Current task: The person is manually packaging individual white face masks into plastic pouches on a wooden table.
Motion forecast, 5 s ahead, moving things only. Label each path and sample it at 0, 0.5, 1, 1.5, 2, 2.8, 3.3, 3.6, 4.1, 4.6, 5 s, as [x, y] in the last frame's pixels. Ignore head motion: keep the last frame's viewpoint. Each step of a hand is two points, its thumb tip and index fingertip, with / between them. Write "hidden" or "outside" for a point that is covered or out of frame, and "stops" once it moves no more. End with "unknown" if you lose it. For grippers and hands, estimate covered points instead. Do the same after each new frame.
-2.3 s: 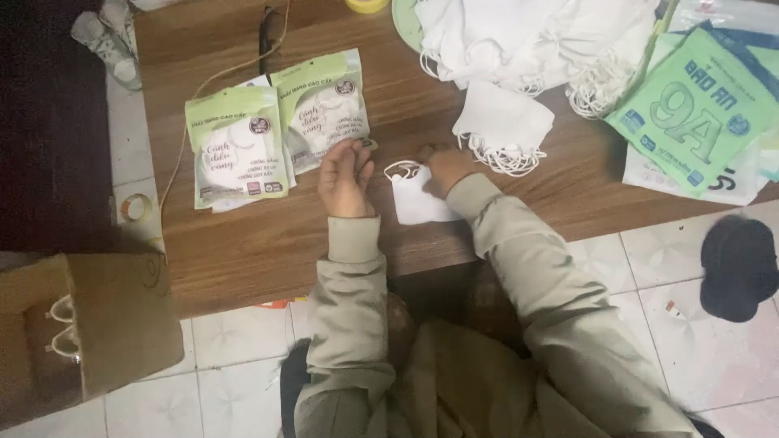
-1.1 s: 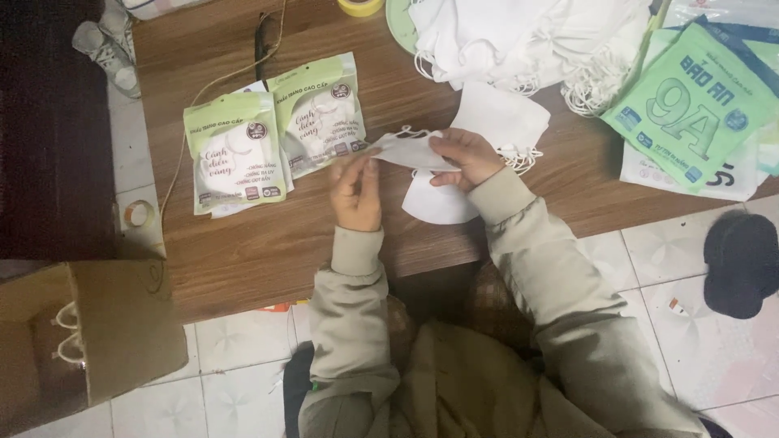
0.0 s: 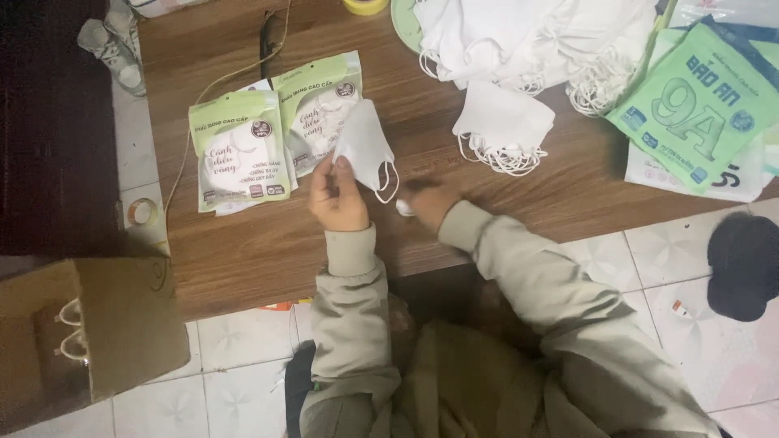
white face mask (bunched with others): [364, 146] [368, 158] [401, 169] [404, 175] [414, 193] [395, 174] [395, 173] [391, 173] [397, 172] [410, 188] [417, 197]
white face mask: [405, 206] [422, 180] [418, 197] [423, 203] [426, 204] hidden hidden hidden hidden hidden hidden
small stack of white face masks: [504, 122] [504, 122] [504, 122] [504, 122] [504, 122] [490, 120] [478, 135] [505, 127] stops
white face mask: hidden hidden hidden hidden hidden hidden [474, 124] [457, 126] [423, 197] stops
left hand: [343, 158]/[340, 153] [347, 160]/[344, 153] [382, 168]/[386, 159] [391, 172]/[396, 164] [396, 175]/[401, 165] [373, 163]/[372, 153] [374, 164]/[371, 155] [369, 164]/[366, 155] [379, 167]/[381, 159] [396, 171]/[400, 163] [411, 181]/[412, 170]
right hand: [407, 205]/[409, 202] [428, 172]/[421, 159] [412, 190]/[416, 184] [413, 192]/[414, 186] [413, 191]/[417, 186] [496, 127]/[520, 96] [494, 130]/[480, 109] [484, 138]/[458, 129] [431, 171]/[429, 165] [422, 175]/[421, 170] [421, 176]/[423, 169]

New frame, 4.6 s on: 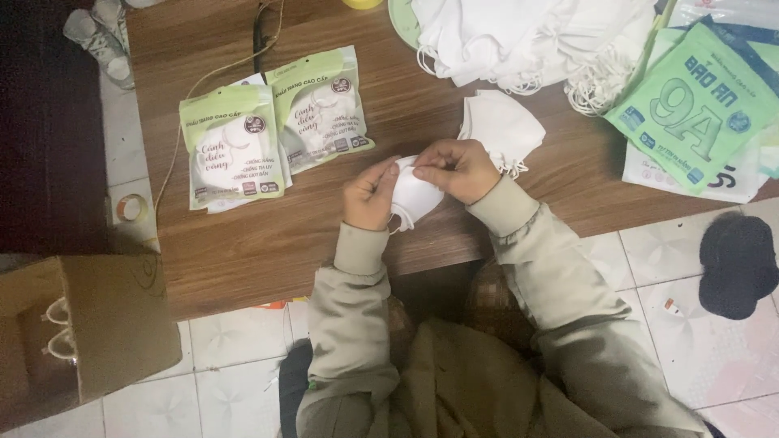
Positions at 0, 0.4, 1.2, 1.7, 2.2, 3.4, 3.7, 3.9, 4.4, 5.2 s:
white face mask (bunched with others): [407, 185] [414, 194] [409, 185] [415, 182] [384, 161] [385, 160] [371, 156] [403, 162] [395, 156] [386, 164]
small stack of white face masks: [503, 125] [503, 125] [503, 125] [503, 125] [469, 130] [453, 158] [455, 182] [431, 181] [402, 166] [456, 159]
left hand: [394, 168]/[397, 159] [408, 178]/[409, 167] [381, 165]/[382, 153] [398, 175]/[405, 162] [377, 162]/[372, 144] [379, 161]/[374, 146] [399, 171]/[368, 146] [450, 212]/[409, 146] [433, 177]/[403, 144] [382, 162]/[374, 144]
right hand: [419, 172]/[419, 167] [418, 173]/[420, 166] [416, 166]/[417, 135] [431, 145]/[429, 139] [452, 154]/[450, 135] [460, 158]/[483, 124] [465, 157]/[462, 138] [438, 168]/[437, 150] [421, 143]/[423, 115] [462, 134]/[480, 99]

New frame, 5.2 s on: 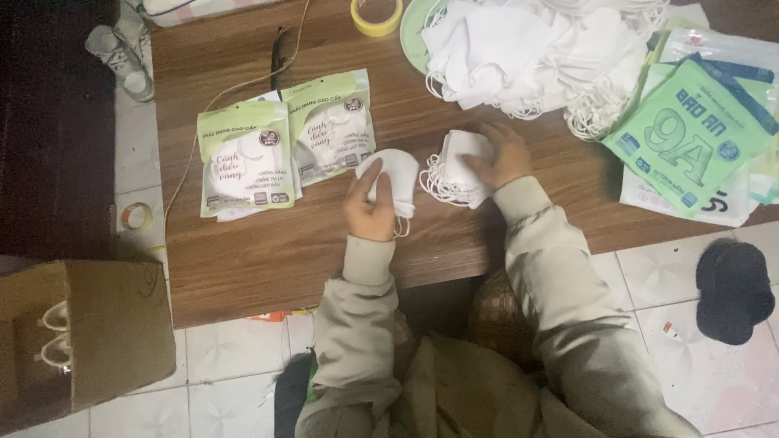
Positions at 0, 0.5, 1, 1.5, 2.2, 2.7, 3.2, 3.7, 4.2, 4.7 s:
white face mask (bunched with others): [392, 179] [404, 184] [379, 171] [413, 187] stops
white face mask: hidden hidden [463, 158] [433, 208] hidden hidden hidden hidden hidden hidden
left hand: [388, 177]/[381, 160] [390, 178]/[390, 164] [386, 175]/[380, 161] [421, 187]/[419, 181] [409, 181]/[413, 176] [405, 180]/[409, 175] [402, 178]/[405, 174] stops
right hand: [462, 155]/[479, 125] [458, 176]/[480, 131] [471, 146]/[478, 136] [428, 187]/[433, 182] [472, 157]/[494, 128] [486, 144]/[491, 133] [486, 146]/[488, 140] [490, 144]/[491, 139] [491, 129]/[497, 127] [488, 129]/[493, 129]

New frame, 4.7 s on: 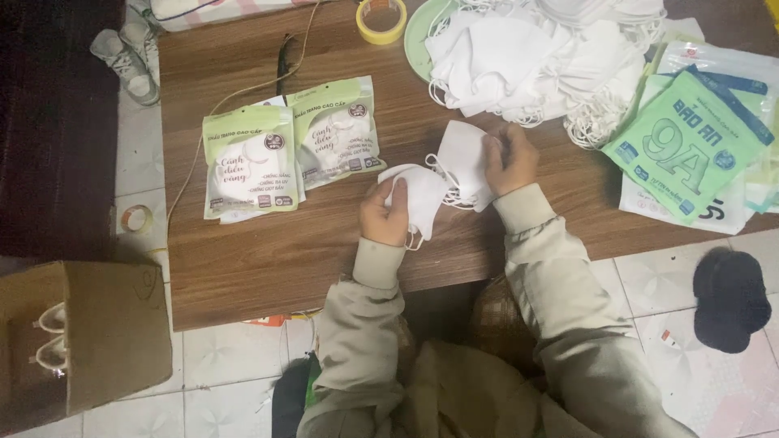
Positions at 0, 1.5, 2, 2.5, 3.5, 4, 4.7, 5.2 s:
white face mask: [464, 156] [466, 203] [460, 195] [455, 202] [435, 206] [431, 202] hidden hidden
left hand: [400, 181]/[405, 178] [389, 179]/[391, 175] [383, 178]/[380, 174] [390, 179]/[393, 174] [406, 186]/[410, 181] [399, 184]/[404, 179] stops
right hand: [488, 136]/[494, 136] [462, 166]/[460, 163] [466, 158]/[464, 156] [459, 164]/[457, 157] [440, 174]/[440, 171] [445, 166]/[443, 166] [468, 171]/[491, 138] [469, 171]/[490, 137]

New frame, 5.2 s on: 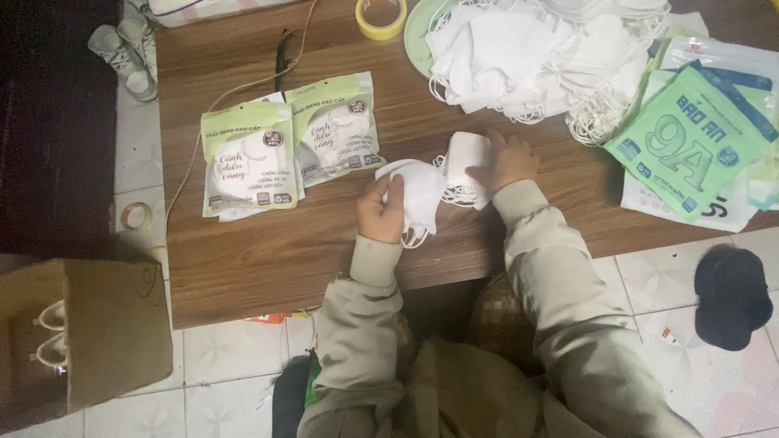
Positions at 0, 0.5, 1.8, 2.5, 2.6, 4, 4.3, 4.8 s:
white face mask (bunched with others): [415, 192] [414, 191] [394, 186] [418, 197] [419, 198] [412, 190] stops
white face mask: hidden hidden [453, 167] [433, 199] [433, 200] hidden hidden hidden
left hand: [397, 178]/[401, 172] [397, 179]/[402, 172] [386, 177]/[385, 168] [399, 178]/[404, 173] [400, 179]/[406, 173] [399, 176]/[401, 168] stops
right hand: [469, 167]/[491, 133] [468, 167]/[491, 130] [471, 149]/[470, 144] [441, 172]/[442, 171] [440, 172]/[442, 172] [468, 170]/[487, 140] [465, 170]/[488, 148] [470, 171]/[483, 148]

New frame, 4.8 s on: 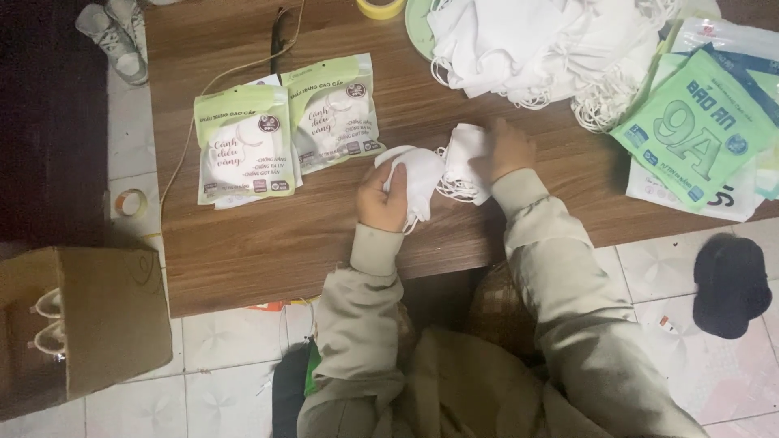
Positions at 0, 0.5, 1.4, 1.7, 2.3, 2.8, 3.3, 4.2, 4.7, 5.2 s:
white face mask (bunched with others): [414, 179] [396, 170] [430, 194] [423, 187] [413, 180] [415, 181] [419, 182] [425, 185] [421, 186] [403, 178]
white face mask: hidden [455, 171] [437, 197] [435, 187] hidden hidden hidden hidden hidden hidden
left hand: [401, 166]/[401, 156] [391, 163]/[386, 154] [414, 175]/[414, 166] [406, 170]/[405, 161] [401, 166]/[401, 157] [405, 168]/[406, 158] [408, 169]/[409, 160] [412, 170]/[413, 163] [411, 173]/[409, 164] [414, 178]/[414, 169]
right hand: [475, 158]/[489, 133] [464, 145]/[469, 139] [441, 165]/[443, 160] [456, 148]/[452, 150] [463, 162]/[480, 126] [462, 161]/[483, 128] [458, 161]/[481, 130] stops

